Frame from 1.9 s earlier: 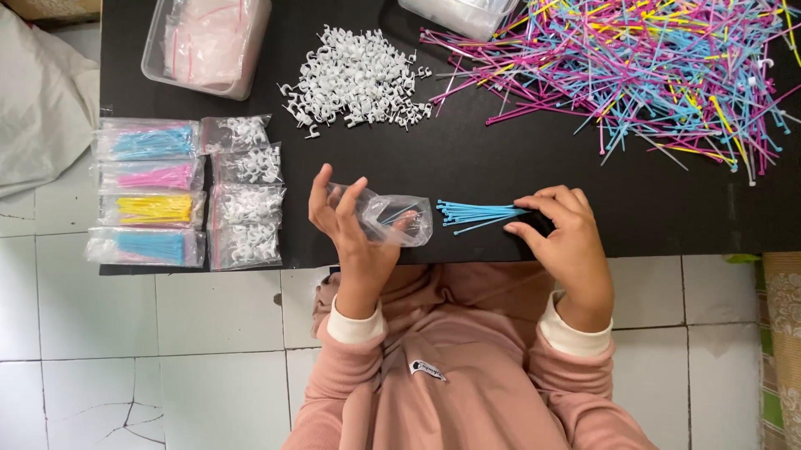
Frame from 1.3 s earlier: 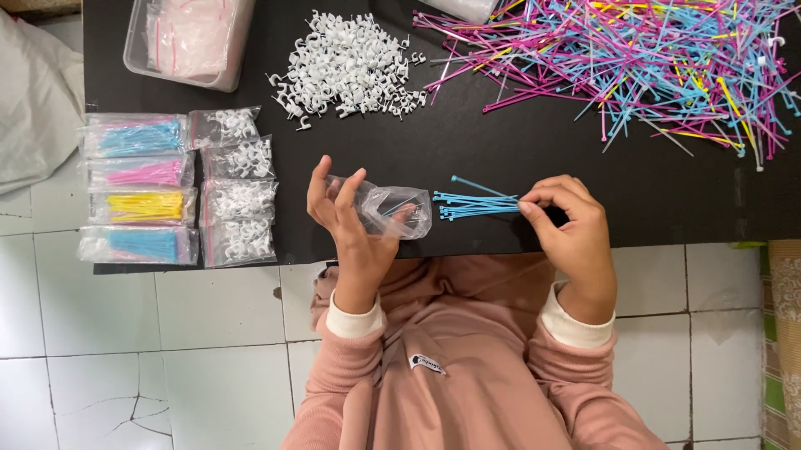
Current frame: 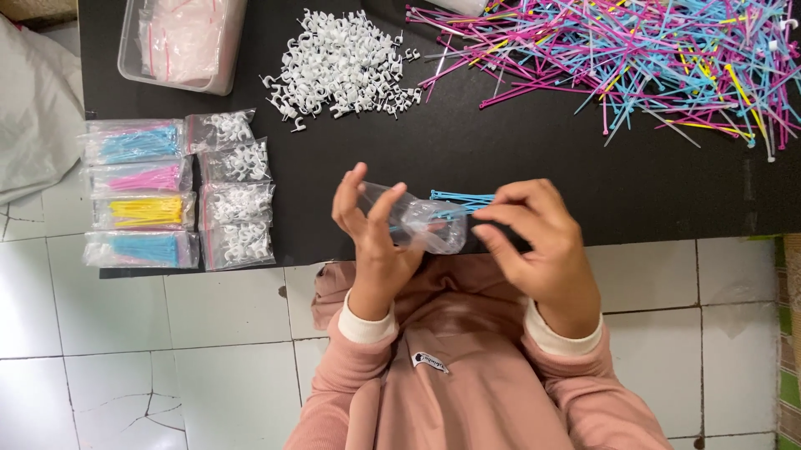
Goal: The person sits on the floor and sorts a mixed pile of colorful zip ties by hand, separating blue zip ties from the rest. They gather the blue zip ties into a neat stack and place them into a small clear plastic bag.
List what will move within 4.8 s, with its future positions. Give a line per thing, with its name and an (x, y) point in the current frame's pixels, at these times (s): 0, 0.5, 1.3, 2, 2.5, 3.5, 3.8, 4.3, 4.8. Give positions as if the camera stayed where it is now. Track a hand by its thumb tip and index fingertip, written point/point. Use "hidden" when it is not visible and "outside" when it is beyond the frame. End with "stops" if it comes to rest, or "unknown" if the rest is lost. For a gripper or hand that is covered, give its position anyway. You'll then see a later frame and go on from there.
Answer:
clear plastic bag: (419, 220) (371, 207) (428, 216) (376, 202) (391, 205) (381, 208) (377, 208) (413, 213) (399, 213)
blue zip tie: hidden hidden hidden hidden hidden hidden hidden (483, 217) (423, 220)
left hand: (431, 217)/(404, 183) (398, 202)/(344, 173) (433, 215)/(417, 179) (406, 199)/(354, 167) (417, 204)/(370, 169) (409, 205)/(358, 174) (411, 205)/(355, 175) (433, 216)/(402, 179) (415, 212)/(375, 177)
right hand: (479, 224)/(475, 219) (508, 223)/(510, 222) (473, 225)/(474, 229) (511, 211)/(512, 209) (540, 200)/(535, 205) (505, 218)/(508, 210) (511, 208)/(511, 211) (526, 221)/(522, 224) (514, 206)/(514, 200)

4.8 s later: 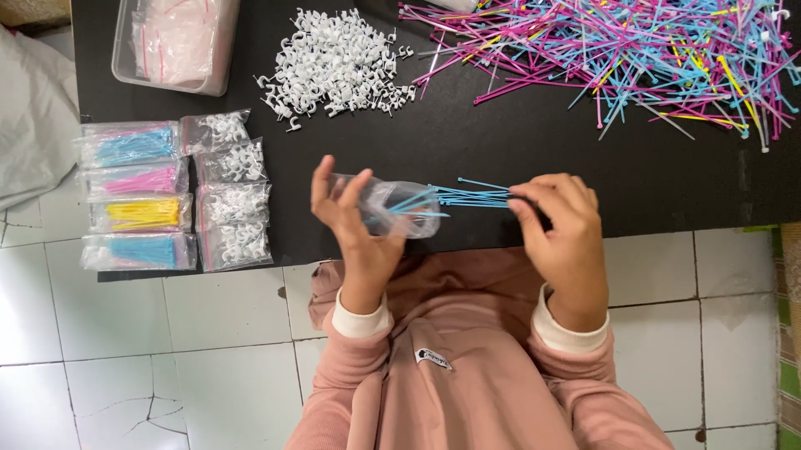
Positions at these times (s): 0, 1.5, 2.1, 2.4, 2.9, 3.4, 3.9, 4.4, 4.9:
clear plastic bag: (396, 207) (409, 207) (377, 201) (379, 202) (390, 205) (390, 205) (415, 212) (387, 206) (380, 202)
blue zip tie: hidden hidden hidden hidden (495, 182) (487, 187) (472, 211) hidden hidden
left hand: (412, 207)/(371, 172) (416, 206)/(391, 170) (382, 205)/(357, 167) (383, 206)/(361, 168) (399, 206)/(373, 169) (401, 206)/(375, 169) (427, 213)/(403, 176) (400, 208)/(370, 171) (390, 203)/(362, 169)
right hand: (510, 198)/(509, 193) (444, 220)/(448, 217) (507, 202)/(511, 201) (508, 200)/(511, 204) (524, 194)/(523, 203) (521, 197)/(520, 201) (511, 209)/(508, 215) (511, 206)/(514, 198) (519, 204)/(522, 208)

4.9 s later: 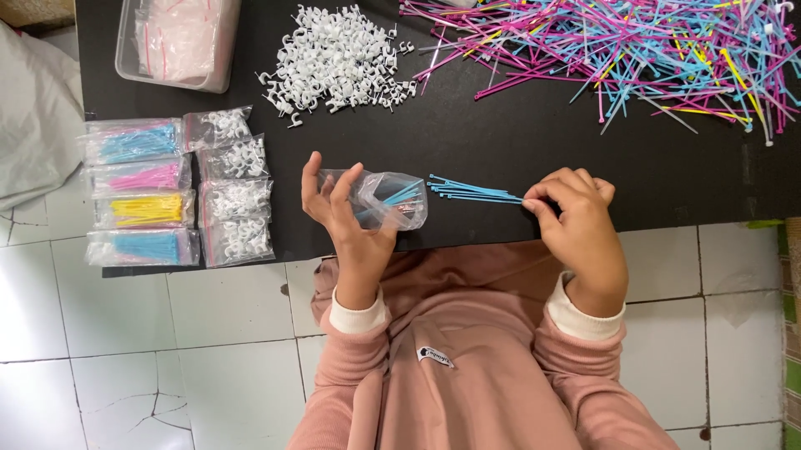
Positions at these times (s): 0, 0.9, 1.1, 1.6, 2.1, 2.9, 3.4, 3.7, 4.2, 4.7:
clear plastic bag: (382, 199) (419, 210) (396, 205) (389, 200) (394, 200) (374, 197) (379, 199) (382, 199) (415, 203) (409, 203)
blue zip tie: hidden hidden hidden hidden hidden hidden hidden (495, 186) (463, 223) hidden
left hand: (393, 200)/(364, 166) (423, 211)/(406, 173) (404, 206)/(376, 168) (396, 204)/(371, 168) (405, 206)/(377, 166) (387, 200)/(353, 165) (390, 206)/(361, 167) (390, 205)/(365, 166) (418, 207)/(403, 170) (413, 207)/(396, 169)
right hand: (523, 200)/(526, 203) (498, 217)/(496, 215) (512, 200)/(519, 192) (512, 198)/(515, 202) (535, 199)/(535, 213) (521, 207)/(527, 200) (524, 200)/(527, 205) (528, 195)/(530, 201) (500, 214)/(501, 218) (530, 201)/(526, 210)

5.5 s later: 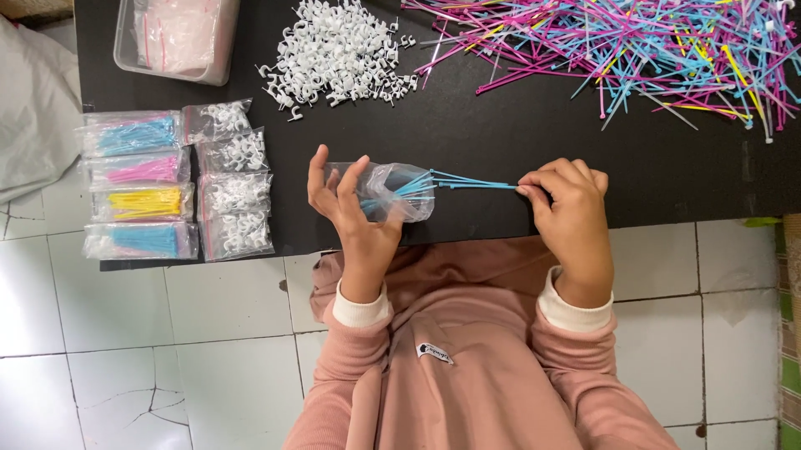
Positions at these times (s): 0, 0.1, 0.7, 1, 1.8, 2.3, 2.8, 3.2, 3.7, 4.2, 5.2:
clear plastic bag: (389, 191) (390, 192) (420, 200) (420, 202) (391, 193) (426, 201) (378, 190) (382, 190) (430, 202) (384, 190) (406, 191)
bundle of blue zip ties: (473, 181) (473, 181) (473, 181) (473, 181) (473, 181) (473, 181) (473, 181) (473, 181) (443, 204) (398, 194) (422, 198)
blue zip tie: hidden hidden hidden hidden (480, 179) (447, 209) hidden hidden hidden hidden hidden
blue zip tie: hidden hidden hidden hidden hidden hidden (461, 175) (475, 172) (451, 209) hidden hidden
blue zip tie: hidden hidden hidden hidden hidden hidden (464, 179) (464, 179) (464, 179) (462, 178) (456, 194)
left hand: (394, 198)/(370, 158) (395, 199)/(371, 158) (423, 206)/(409, 164) (425, 209)/(409, 165) (394, 202)/(374, 160) (428, 208)/(415, 165) (385, 198)/(355, 157) (389, 198)/(362, 158) (434, 209)/(422, 166) (394, 198)/(366, 159) (416, 201)/(395, 161)
right hand: (519, 184)/(521, 188) (519, 183)/(520, 189) (500, 209)/(498, 211) (507, 200)/(494, 192) (512, 190)/(518, 199) (481, 213)/(479, 211) (494, 184)/(496, 187) (508, 181)/(508, 187) (470, 210)/(469, 212) (494, 182)/(499, 183) (493, 199)/(494, 204)

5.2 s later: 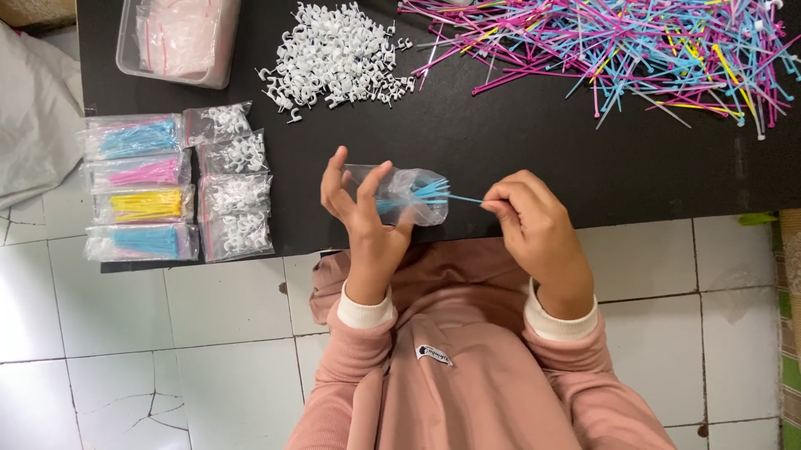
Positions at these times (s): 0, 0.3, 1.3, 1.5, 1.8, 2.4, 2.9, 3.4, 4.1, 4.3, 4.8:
clear plastic bag: (402, 195) (423, 203) (453, 226) (437, 221) (442, 222) (447, 230) (432, 198) (432, 214) (437, 219) (454, 222) (434, 203)
bundle of blue zip ties: (416, 196) (434, 205) (455, 233) (432, 226) (435, 233) (437, 241) (433, 219) (426, 225) (432, 230) (456, 232) (420, 224)
left hand: (412, 205)/(391, 165) (438, 206)/(418, 166) (425, 202)/(437, 223) (391, 195)/(406, 211) (402, 201)/(412, 214) (408, 199)/(417, 214) (379, 211)/(399, 218) (365, 213)/(389, 213) (391, 212)/(402, 210) (418, 213)/(424, 213) (369, 209)/(379, 206)
right hand: (486, 201)/(487, 206) (473, 207)/(471, 179) (439, 245)/(446, 200) (472, 223)/(478, 204) (497, 201)/(496, 187) (523, 224)/(512, 226) (414, 247)/(462, 158) (467, 200)/(490, 186) (437, 211)/(460, 188) (478, 194)/(492, 197) (570, 186)/(561, 154)

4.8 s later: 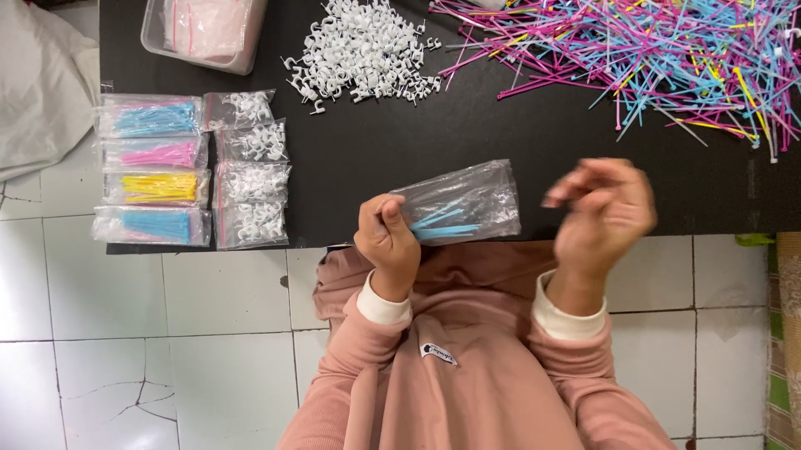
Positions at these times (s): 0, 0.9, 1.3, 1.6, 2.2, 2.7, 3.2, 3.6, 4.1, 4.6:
clear plastic bag: (457, 204) (483, 230) (479, 187) (515, 164) (487, 180) (479, 167) (477, 168) (473, 153) (436, 138) (505, 180)
bundle of blue zip ties: (442, 224) (470, 238) (470, 207) (512, 197) (497, 214) (484, 205) (487, 195) (490, 178) (454, 172) (487, 214)
left hand: (392, 204)/(400, 202) (428, 205)/(436, 208) (403, 221)/(428, 213) (459, 216)/(446, 189) (465, 235)/(459, 223) (455, 225)/(448, 214) (454, 217)/(454, 186) (452, 210)/(446, 175) (464, 217)/(450, 168) (467, 235)/(474, 193)
right hand: (602, 199)/(592, 166) (556, 200)/(539, 207) (479, 231)/(477, 195) (493, 203)/(500, 189) (570, 175)/(552, 192) (626, 179)/(605, 155) (456, 226)/(458, 211) (454, 212)/(464, 196) (443, 218)/(456, 170) (480, 227)/(480, 202)

